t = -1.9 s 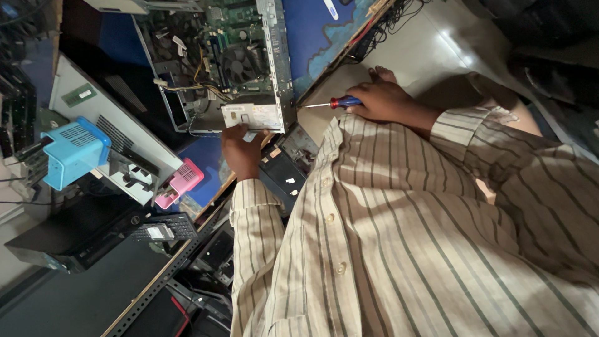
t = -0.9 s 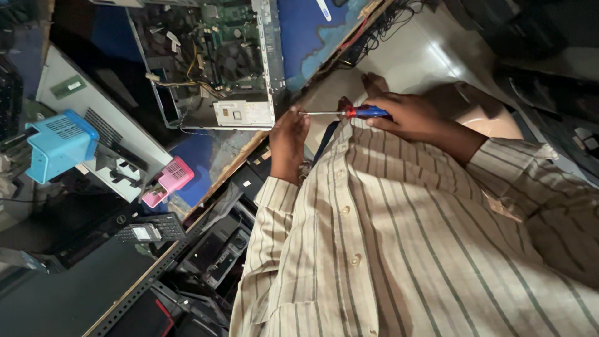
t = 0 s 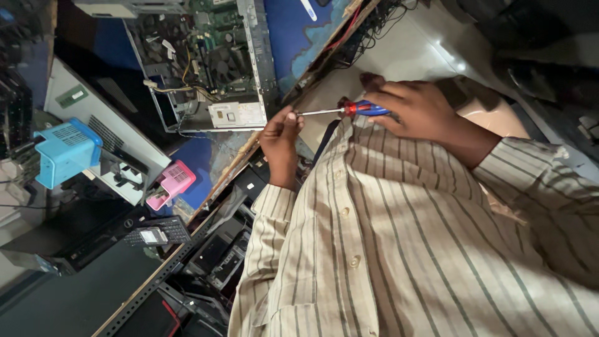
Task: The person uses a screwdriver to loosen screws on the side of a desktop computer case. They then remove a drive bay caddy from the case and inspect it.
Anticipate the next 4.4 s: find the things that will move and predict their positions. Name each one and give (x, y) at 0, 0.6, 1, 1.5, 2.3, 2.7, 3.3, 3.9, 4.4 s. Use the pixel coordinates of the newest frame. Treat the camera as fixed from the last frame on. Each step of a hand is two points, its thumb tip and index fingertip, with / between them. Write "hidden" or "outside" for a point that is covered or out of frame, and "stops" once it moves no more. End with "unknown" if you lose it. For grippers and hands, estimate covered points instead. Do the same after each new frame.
blue and red handled screwdriver: (350, 110) (347, 115) (346, 114) (338, 115) (331, 117) (330, 129) (328, 137) (339, 102) (323, 106)
left hand: (292, 116)/(291, 109) (292, 117)/(292, 109) (290, 115)/(289, 107) (283, 116)/(281, 108) (272, 120)/(274, 112) (265, 128)/(268, 121) (260, 137)/(263, 125) (257, 125)/(233, 117) (270, 128)/(245, 124)
right hand: (374, 124)/(368, 98) (370, 133)/(361, 108) (366, 130)/(355, 106) (355, 130)/(346, 106) (349, 133)/(340, 107) (349, 147)/(339, 119) (349, 154)/(336, 130) (353, 115)/(346, 94) (340, 115)/(330, 98)

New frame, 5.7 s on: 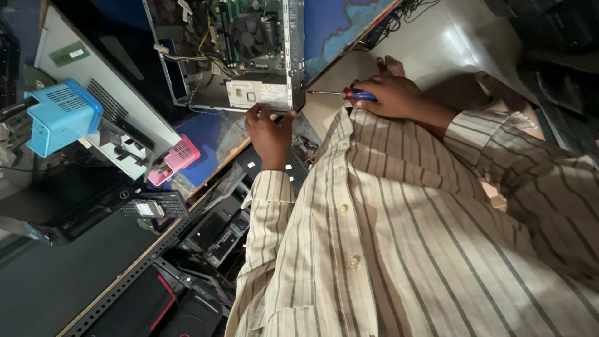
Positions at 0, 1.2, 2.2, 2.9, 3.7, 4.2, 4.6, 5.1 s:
blue and red handled screwdriver: (346, 94) (345, 95) (344, 91) (348, 95) (410, 127) (395, 211) (386, 236) (396, 244)
left hand: (293, 115)/(268, 107) (293, 115)/(267, 106) (292, 115)/(266, 106) (292, 114)/(267, 106) (346, 72)/(355, 63) (392, 124)/(402, 115) (404, 151)/(414, 144) (423, 153)/(431, 150)
right hand: (359, 108)/(355, 87) (360, 109)/(355, 88) (355, 106)/(352, 88) (359, 109)/(355, 88) (414, 155)/(421, 121) (384, 230)/(401, 217) (370, 249)/(386, 240) (378, 257)/(394, 244)

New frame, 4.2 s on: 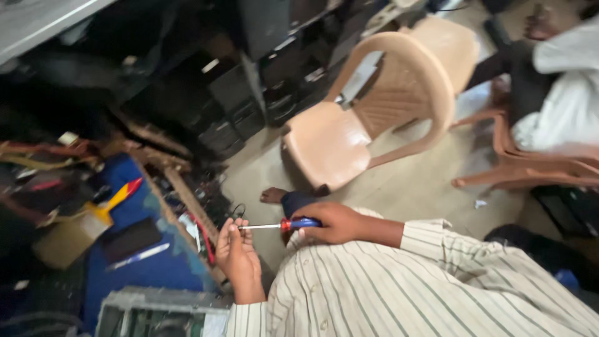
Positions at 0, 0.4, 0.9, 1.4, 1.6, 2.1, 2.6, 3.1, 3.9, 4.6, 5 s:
blue and red handled screwdriver: (285, 226) (308, 231) (305, 225) (304, 224) (306, 226) (300, 230) (298, 231) (297, 232) (295, 228) (262, 247) (206, 238)
left hand: (232, 228)/(231, 220) (254, 217)/(254, 209) (248, 206)/(249, 200) (235, 207)/(239, 200) (240, 209)/(244, 202) (234, 214)/(238, 208) (229, 217)/(238, 212) (233, 219)/(239, 216) (219, 231)/(224, 226) (226, 278)/(227, 267) (183, 235)/(183, 235)
right hand: (304, 235)/(293, 220) (325, 247)/(319, 231) (321, 242)/(315, 226) (324, 240)/(315, 225) (326, 237)/(316, 229) (320, 239)/(310, 236) (317, 240)/(309, 237) (316, 240)/(309, 237) (312, 237)/(303, 234) (284, 254)/(273, 243) (268, 243)/(258, 227)

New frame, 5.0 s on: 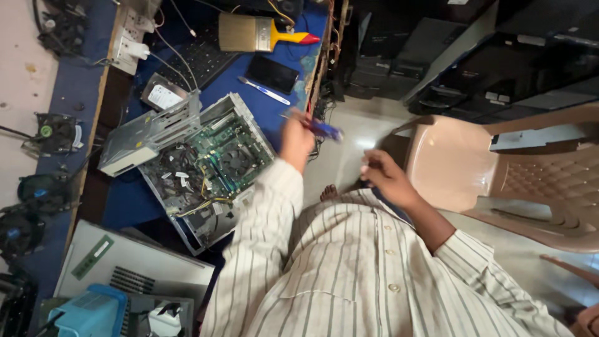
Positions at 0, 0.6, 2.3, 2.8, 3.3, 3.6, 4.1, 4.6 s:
blue and red handled screwdriver: (314, 125) (214, 64) (218, 72) stops
long yellow screwdriver: hidden hidden hidden (529, 242) (366, 210) (366, 171) (340, 134) (342, 129)
left hand: (301, 107)/(301, 107) (265, 36)/(265, 36) (546, 222)/(550, 224) (391, 186)/(398, 189) (264, 196)/(268, 197) (260, 182)/(265, 180) (257, 158)/(258, 149) (266, 156)/(268, 148)
right hand: (365, 170)/(366, 153) (443, 316)/(433, 330) unknown

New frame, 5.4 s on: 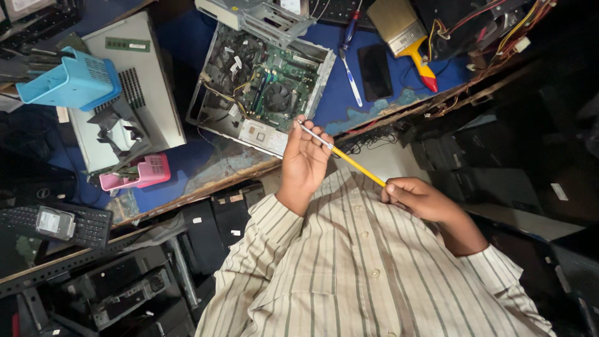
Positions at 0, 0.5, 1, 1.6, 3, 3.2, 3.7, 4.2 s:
long yellow screwdriver: (367, 173) (366, 175) (364, 177) (362, 177) (353, 178) stops
left hand: (293, 124)/(300, 120) (297, 131)/(304, 127) (296, 134)/(303, 127) (305, 142)/(310, 132) (315, 158)/(318, 155) stops
right hand: (389, 187)/(386, 205) (390, 191)/(388, 207) (387, 196)/(390, 209) (383, 196)/(386, 210) (379, 198)/(377, 191) stops

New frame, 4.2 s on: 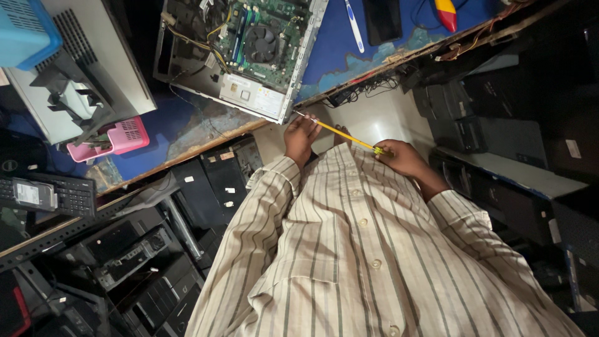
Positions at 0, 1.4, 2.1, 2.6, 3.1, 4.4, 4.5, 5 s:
left hand: (306, 118)/(310, 115) (306, 117)/(307, 116) (320, 117)/(320, 123) (274, 106)/(222, 72) (275, 112)/(218, 73) stops
right hand: (375, 158)/(374, 151) (376, 156)/(376, 154) (382, 151)/(383, 151) (382, 148)/(386, 149) (382, 146)/(385, 146) (380, 144)/(384, 144) (377, 139)/(380, 148) (380, 143)/(384, 147)

